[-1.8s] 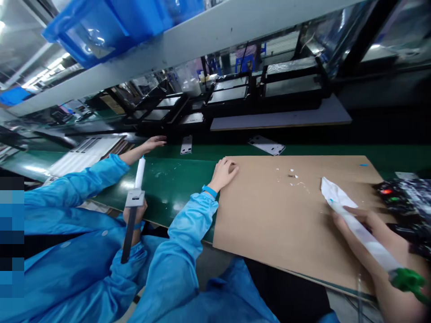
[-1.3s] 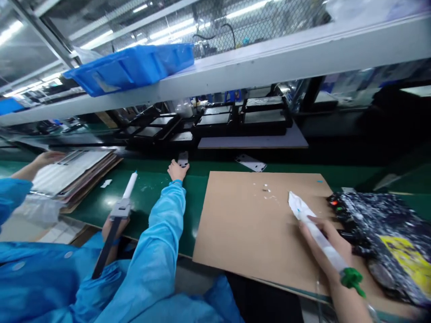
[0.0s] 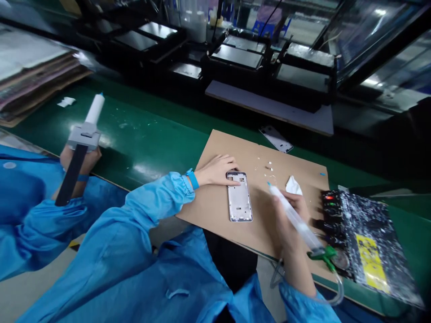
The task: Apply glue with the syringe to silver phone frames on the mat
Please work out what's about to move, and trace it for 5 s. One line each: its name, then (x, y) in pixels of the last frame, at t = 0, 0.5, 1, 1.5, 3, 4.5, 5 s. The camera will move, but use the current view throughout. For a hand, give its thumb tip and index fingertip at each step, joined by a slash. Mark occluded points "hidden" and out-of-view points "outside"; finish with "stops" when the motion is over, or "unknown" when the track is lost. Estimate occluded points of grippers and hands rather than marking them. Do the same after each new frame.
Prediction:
glue syringe with green cap: (298, 221) (267, 198) (266, 197) (265, 197) (268, 196) stops
right hand: (273, 195)/(279, 193) (244, 182)/(250, 185) (243, 181)/(248, 185) (242, 182)/(248, 185) (245, 181)/(251, 185) (247, 182)/(254, 187) (246, 182)/(253, 187)

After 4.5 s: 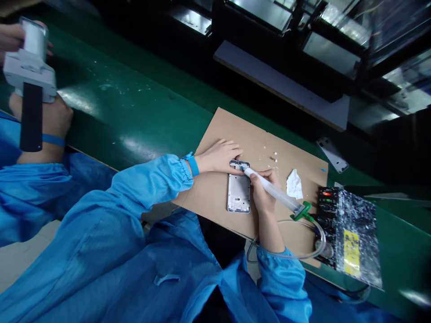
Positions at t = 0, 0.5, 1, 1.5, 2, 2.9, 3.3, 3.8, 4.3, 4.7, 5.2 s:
glue syringe with green cap: (275, 191) (274, 191) (273, 191) (273, 190) (271, 189) (271, 188) (276, 188) (284, 192) (285, 194) (321, 220) (300, 217)
silver phone frame: (239, 188) (239, 188) (239, 188) (239, 188) (239, 188) (239, 187) (239, 186) (244, 102) stops
left hand: (242, 174)/(234, 162) (243, 173)/(235, 162) (242, 172)/(235, 162) (242, 172)/(235, 162) (242, 172)/(235, 162) (243, 173)/(235, 162) (243, 173)/(235, 161) (205, 100)/(202, 93) (231, 128)/(231, 118) stops
right hand: (251, 172)/(257, 178) (251, 172)/(256, 178) (250, 171)/(255, 178) (249, 171)/(255, 177) (249, 171)/(254, 176) (249, 170)/(253, 175) (255, 170)/(259, 175) (268, 168)/(269, 171) (272, 170)/(271, 171) (307, 191)/(306, 190) (291, 197)/(296, 194)

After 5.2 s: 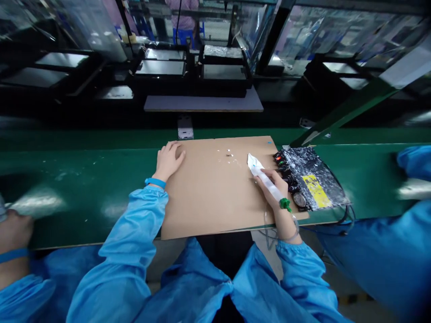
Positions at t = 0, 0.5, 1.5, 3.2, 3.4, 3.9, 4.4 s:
silver phone frame: hidden hidden hidden hidden hidden (83, 141) (115, 131)
left hand: (183, 152)/(182, 145) (183, 152)/(182, 146) (186, 150)/(184, 142) (184, 153)/(183, 146) (184, 153)/(182, 146) (185, 153)/(183, 147) (139, 139)/(121, 133)

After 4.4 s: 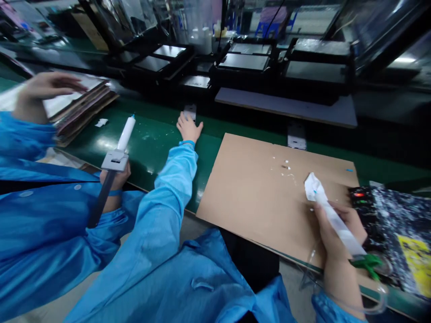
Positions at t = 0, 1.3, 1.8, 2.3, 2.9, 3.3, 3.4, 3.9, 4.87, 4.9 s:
glue syringe with green cap: hidden (335, 230) (297, 202) (291, 202) stops
silver phone frame: (190, 114) (271, 199) (262, 198) stops
left hand: (202, 125)/(191, 117) (262, 189)/(267, 171) (261, 194)/(256, 179) stops

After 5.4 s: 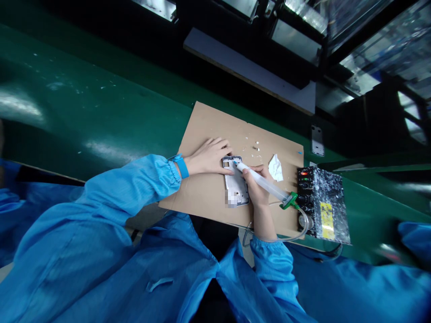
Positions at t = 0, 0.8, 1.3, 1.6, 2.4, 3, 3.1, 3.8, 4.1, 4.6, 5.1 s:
silver phone frame: (236, 181) (235, 181) (234, 182) (234, 183) (229, 183) stops

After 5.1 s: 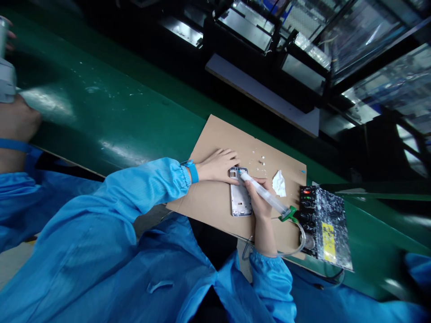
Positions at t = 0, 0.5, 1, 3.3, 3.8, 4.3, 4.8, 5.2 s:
glue syringe with green cap: (266, 195) (271, 196) (274, 198) hidden hidden (286, 214) (284, 212) (287, 214)
silver phone frame: (240, 192) (240, 192) (239, 110) stops
left hand: (240, 183)/(236, 169) (240, 183)/(236, 169) (202, 107)/(195, 95) (217, 133)/(211, 137) stops
right hand: (247, 180)/(249, 181) (254, 179)/(255, 181) (257, 178)/(258, 180) unknown

